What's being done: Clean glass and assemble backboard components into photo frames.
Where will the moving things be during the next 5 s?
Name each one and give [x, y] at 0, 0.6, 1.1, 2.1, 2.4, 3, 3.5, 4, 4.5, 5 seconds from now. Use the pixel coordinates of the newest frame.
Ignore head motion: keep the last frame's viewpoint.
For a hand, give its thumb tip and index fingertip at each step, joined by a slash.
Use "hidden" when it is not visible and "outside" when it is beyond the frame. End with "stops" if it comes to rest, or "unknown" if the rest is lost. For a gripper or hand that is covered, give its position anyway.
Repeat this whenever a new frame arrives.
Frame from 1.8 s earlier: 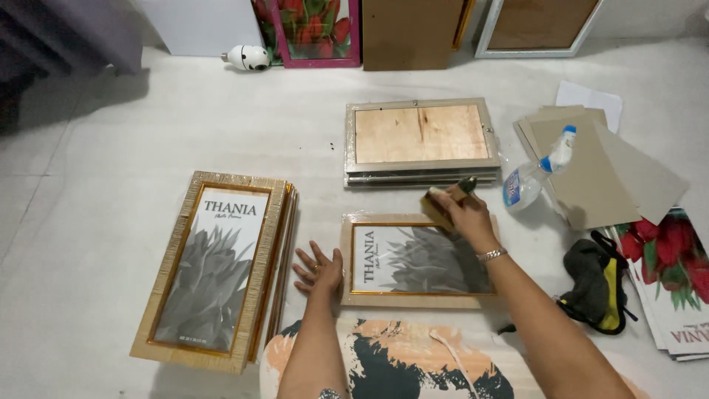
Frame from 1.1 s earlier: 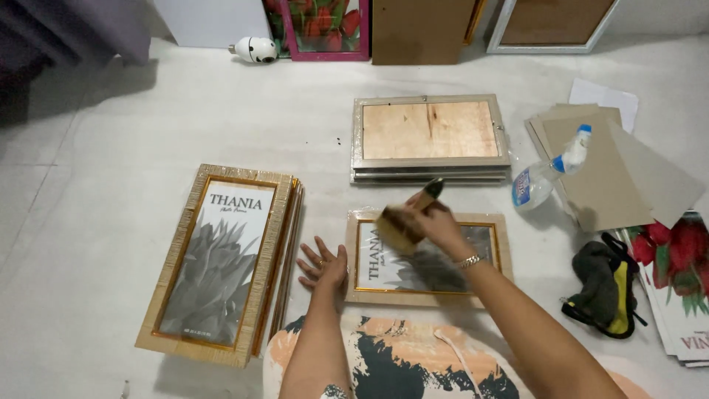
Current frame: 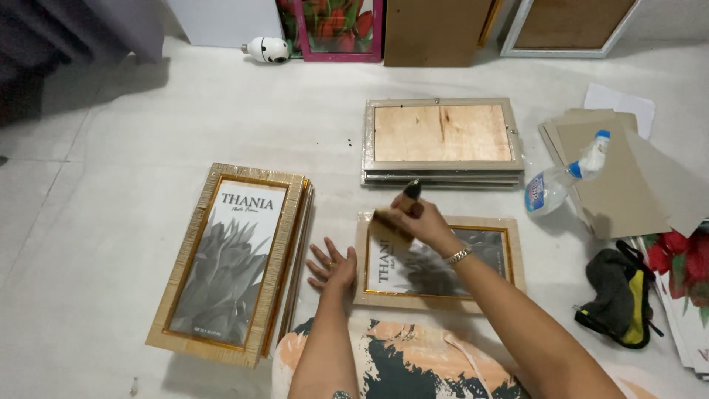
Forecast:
wide paintbrush with green-tipped wooden handle: [399, 214] [378, 215] [540, 243] [488, 255] [395, 268] [427, 277] [536, 287] [385, 253] [549, 240] [409, 225]
right hand: [387, 218]/[393, 212] [377, 205]/[383, 199] [534, 234]/[543, 238] [479, 252]/[490, 255] [397, 264]/[404, 258] [426, 277]/[431, 288] [529, 282]/[536, 282] [393, 248]/[399, 240] [532, 240]/[544, 240] [415, 219]/[420, 213]

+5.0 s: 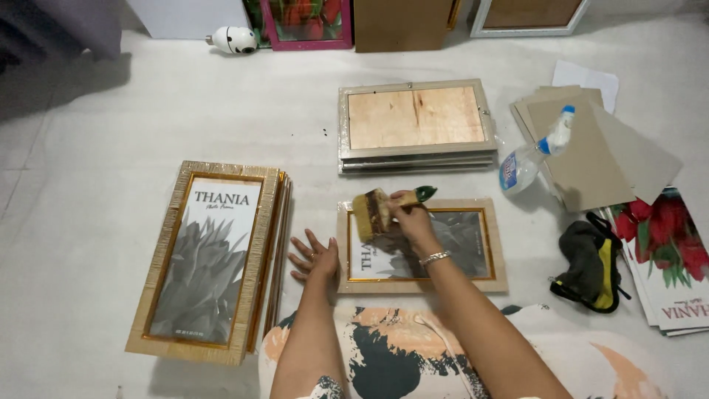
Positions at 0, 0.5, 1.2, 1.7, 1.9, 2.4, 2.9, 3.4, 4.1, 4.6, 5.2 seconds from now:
wide paintbrush with green-tipped wooden handle: [385, 209] [478, 210] [519, 237] [372, 250] [423, 241] [434, 247] [459, 263] [469, 267] [453, 243] [409, 267] [382, 271]
right hand: [390, 202]/[395, 197] [473, 208]/[482, 212] [518, 233]/[526, 230] [371, 248]/[376, 239] [421, 238]/[427, 230] [424, 246]/[440, 243] [462, 259]/[465, 250] [478, 258]/[480, 246] [451, 231]/[455, 227] [411, 256]/[409, 248] [383, 260]/[381, 254]

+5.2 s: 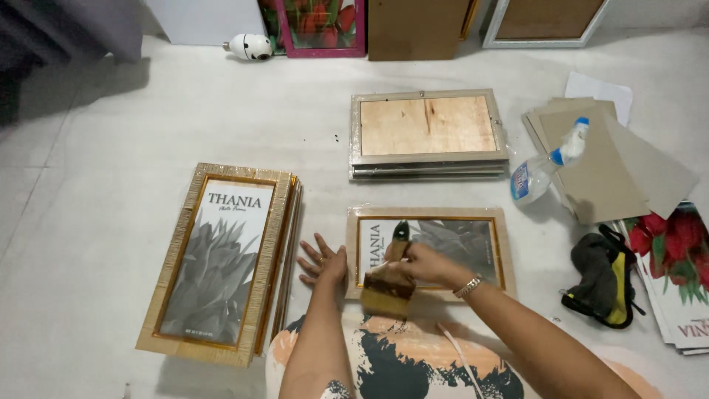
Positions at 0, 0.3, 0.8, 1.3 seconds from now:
wide paintbrush with green-tipped wooden handle: [391, 276] [408, 210] [391, 222] [378, 237]
right hand: [393, 265]/[391, 259] [401, 211]/[408, 207] [390, 218]/[394, 217] [379, 230]/[381, 227]

